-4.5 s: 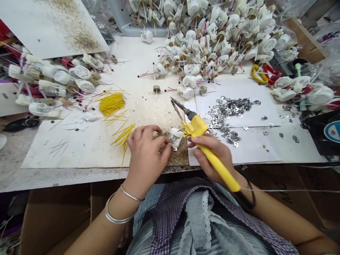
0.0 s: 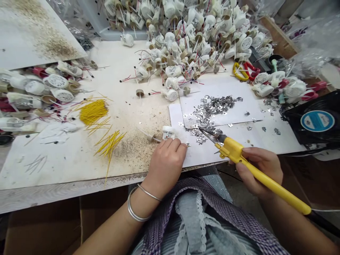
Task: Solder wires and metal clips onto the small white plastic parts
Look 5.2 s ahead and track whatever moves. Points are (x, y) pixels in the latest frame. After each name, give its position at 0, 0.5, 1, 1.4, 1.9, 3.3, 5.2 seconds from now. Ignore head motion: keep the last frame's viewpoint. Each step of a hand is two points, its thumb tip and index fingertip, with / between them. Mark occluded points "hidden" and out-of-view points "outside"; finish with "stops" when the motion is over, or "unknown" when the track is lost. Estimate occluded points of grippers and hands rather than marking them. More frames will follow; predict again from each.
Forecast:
yellow soldering iron: (250, 166) (204, 137) (202, 136) (203, 136) (196, 138) (222, 146) (244, 170)
white plastic part with wires: (172, 95) (172, 95) (172, 95) (172, 95) (149, 116) hidden (86, 66)
right hand: (235, 166)/(243, 153) (198, 139)/(193, 133) (196, 138)/(190, 132) (198, 138)/(191, 131) (189, 141)/(184, 134) (209, 146)/(210, 139) (227, 167)/(233, 153)

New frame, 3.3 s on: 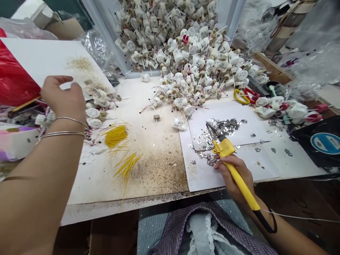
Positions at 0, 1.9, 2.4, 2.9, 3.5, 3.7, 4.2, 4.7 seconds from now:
yellow soldering iron: (234, 169) (259, 195) (248, 201) (250, 209) (244, 207) (245, 211) (244, 184) (182, 157)
white plastic part with wires: hidden (165, 146) (170, 150) (170, 150) (172, 150) (170, 150) (170, 150) (174, 166)
left hand: (85, 82)/(75, 79) (182, 164)/(183, 164) (189, 164)/(186, 169) (189, 163)/(187, 169) (188, 166)/(185, 173) (187, 166)/(186, 172) (188, 166)/(186, 172) (176, 192)/(178, 195)
right hand: (220, 168)/(221, 162) (241, 191)/(246, 177) (232, 197)/(231, 184) (233, 201)/(230, 193) (229, 201)/(228, 193) (227, 203)/(225, 203) (229, 180)/(231, 169) (178, 168)/(170, 159)

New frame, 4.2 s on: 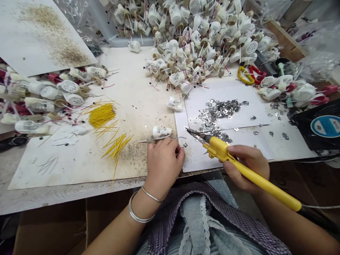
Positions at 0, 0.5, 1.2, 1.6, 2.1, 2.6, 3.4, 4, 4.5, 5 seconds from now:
yellow soldering iron: (239, 165) (175, 138) (227, 176) (232, 186) (228, 194) (233, 173) (190, 139) (194, 133) (191, 157) (215, 156)
white plastic part with wires: (161, 132) (165, 148) (168, 149) (171, 149) (172, 148) (171, 148) (173, 144) (175, 139) (171, 146) (171, 144)
left hand: (181, 149)/(179, 154) (167, 174)/(169, 177) (162, 157)/(163, 160) (165, 156)/(166, 160) (165, 156)/(166, 161) (165, 156)/(166, 160) (122, 144)/(122, 148) (165, 165)/(173, 157) (168, 154)/(168, 157) (168, 150)/(167, 155)
right hand: (223, 162)/(227, 150) (170, 150)/(161, 139) (215, 175)/(216, 162) (218, 184)/(218, 176) (215, 190)/(207, 183) (219, 173)/(223, 156) (181, 141)/(176, 133) (182, 136)/(180, 125) (181, 159)/(178, 153) (203, 158)/(200, 150)

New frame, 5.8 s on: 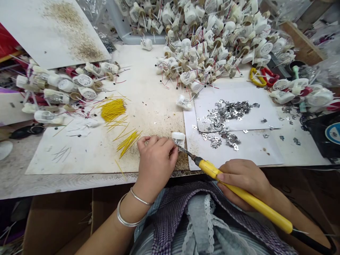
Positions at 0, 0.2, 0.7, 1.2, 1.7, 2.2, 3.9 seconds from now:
yellow soldering iron: (234, 188) (244, 187) (237, 137) (228, 135) (250, 159) (257, 190) (216, 137)
left hand: (176, 148)/(175, 153) (175, 148)/(174, 153) (176, 142)/(176, 146) (165, 153)/(168, 150) (192, 150)/(190, 151) (193, 151)/(191, 155) (142, 144)/(140, 137)
right hand: (220, 183)/(215, 179) (228, 184)/(225, 176) (223, 139)/(225, 133) (217, 137)/(213, 130) (234, 158)/(232, 154) (245, 190)/(246, 179) (211, 137)/(205, 130)

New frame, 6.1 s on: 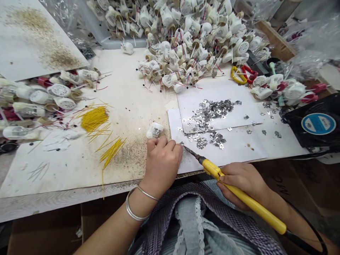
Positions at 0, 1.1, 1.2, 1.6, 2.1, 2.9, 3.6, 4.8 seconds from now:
yellow soldering iron: (234, 188) (154, 143) (153, 142) (164, 124) (177, 150) (229, 198) (226, 178) (183, 133)
white plastic part with wires: (155, 131) (155, 151) (155, 150) (149, 139) (161, 146) (167, 156) (168, 156) (166, 146)
left hand: (182, 148)/(178, 153) (152, 180)/(147, 170) (152, 178)/(150, 174) (144, 170)/(151, 162) (149, 169)/(156, 167) (163, 165)/(163, 171) (163, 165)/(163, 171) (149, 166)/(153, 160)
right hand: (219, 183)/(217, 180) (152, 150)/(138, 145) (151, 150)/(138, 146) (154, 135)/(147, 122) (170, 152)/(161, 147) (217, 195)/(215, 189) (212, 176)/(213, 163) (171, 140)/(170, 125)

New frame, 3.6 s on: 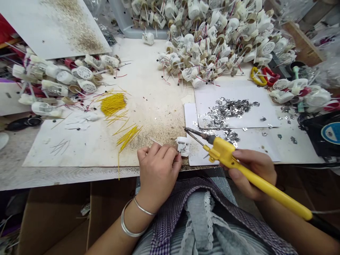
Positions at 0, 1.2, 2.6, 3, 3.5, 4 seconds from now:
yellow soldering iron: (244, 171) (201, 125) (197, 147) (201, 145) (218, 155) (234, 184)
white plastic part with wires: (183, 146) (183, 135) (179, 140) (179, 141) (177, 142) (175, 141)
left hand: (178, 153)/(177, 159) (167, 152)/(171, 146) (178, 151)/(181, 150) (177, 150)/(179, 152) (172, 150)/(173, 154) (170, 150)/(170, 153)
right hand: (228, 169)/(233, 155) (187, 130)/(189, 116) (187, 149)/(184, 138) (189, 148)/(188, 135) (205, 159)/(204, 148) (221, 183)/(222, 174)

